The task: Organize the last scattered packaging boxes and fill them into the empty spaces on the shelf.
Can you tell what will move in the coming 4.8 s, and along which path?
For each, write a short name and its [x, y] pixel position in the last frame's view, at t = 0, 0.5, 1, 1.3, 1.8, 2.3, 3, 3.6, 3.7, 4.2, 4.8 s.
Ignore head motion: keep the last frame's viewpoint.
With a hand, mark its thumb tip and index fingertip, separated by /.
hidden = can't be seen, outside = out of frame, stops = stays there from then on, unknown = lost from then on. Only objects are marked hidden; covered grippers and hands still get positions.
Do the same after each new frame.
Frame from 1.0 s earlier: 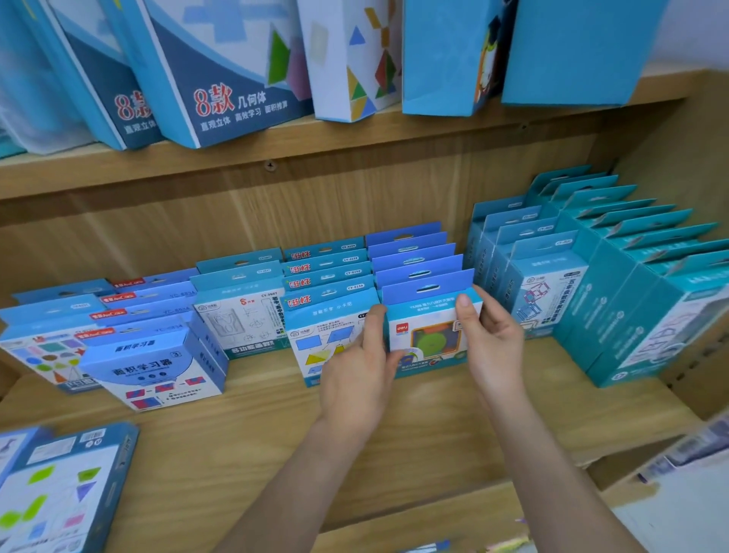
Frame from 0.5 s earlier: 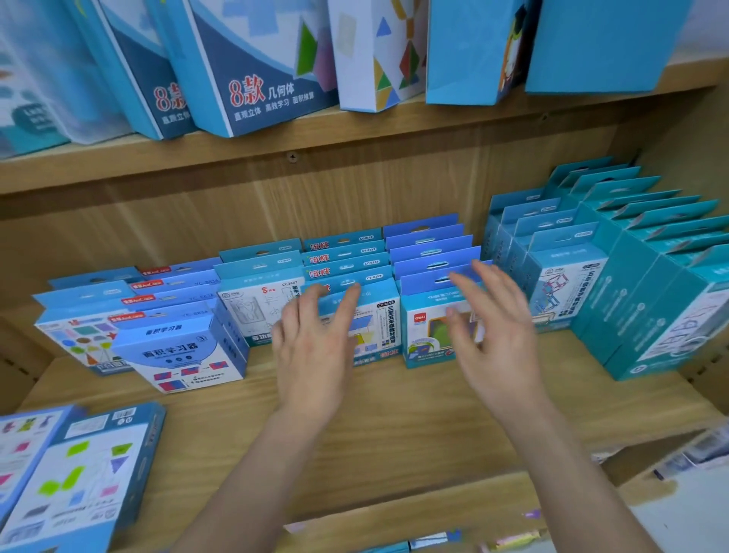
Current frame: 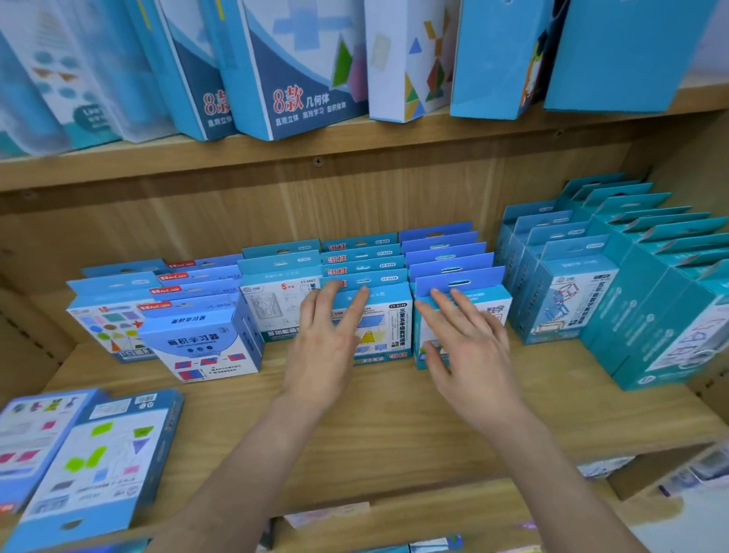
blue box with colorful geometric shapes: [100, 468] [100, 468] [100, 468] [97, 458] [83, 436] [94, 428] [67, 376] outside outside [70, 337] [94, 338]
left hand: [350, 345]/[355, 291] [243, 388]/[236, 346] outside/[102, 475] [47, 531]/[74, 477] [9, 443]/[30, 405] [52, 440]/[56, 408] outside/[55, 478] outside outside [70, 352]/[59, 327] [96, 350]/[87, 318]
right hand: [431, 345]/[419, 306] [325, 371]/[311, 324] [155, 451]/[136, 396] [113, 516]/[88, 455] [99, 417]/[111, 388] [92, 398]/[125, 353] [91, 342]/[90, 288] [7, 321]/outside [35, 314]/[30, 282] [158, 330]/[156, 288] [178, 326]/[174, 285]

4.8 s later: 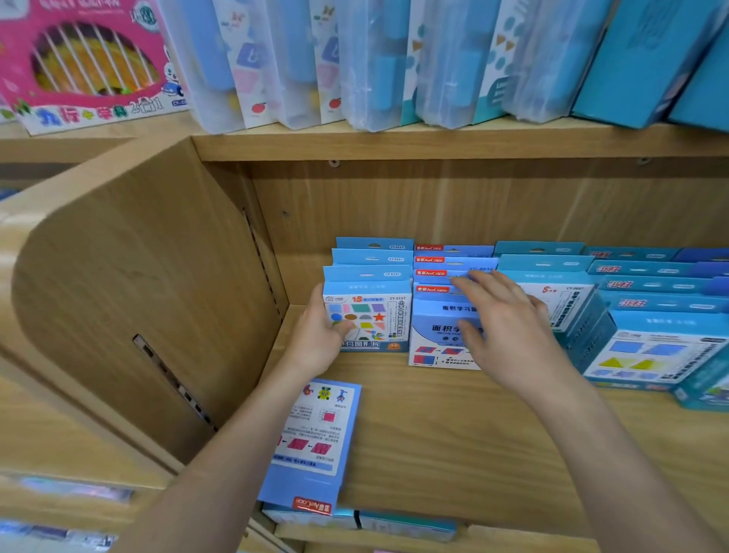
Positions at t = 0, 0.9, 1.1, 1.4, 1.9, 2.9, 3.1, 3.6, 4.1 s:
periwinkle and white area learning kit box: [312, 442] [312, 442] [312, 442] [288, 446] [307, 445] [504, 430] [540, 429] [571, 404] [508, 365]
left hand: [350, 320]/[340, 287] [317, 368]/[320, 324] [316, 487]/[327, 416] [280, 473]/[317, 436] [263, 363]/[272, 345] [421, 309]/[426, 273] [461, 336]/[477, 271] [435, 322]/[463, 267] [446, 366]/[444, 319]
right hand: [462, 316]/[454, 271] [469, 336]/[459, 282] [436, 362]/[422, 308] [363, 432]/[362, 351] [370, 381]/[363, 361] [524, 411]/[536, 342] [556, 409]/[572, 345] [546, 398]/[567, 333] [495, 370]/[507, 309]

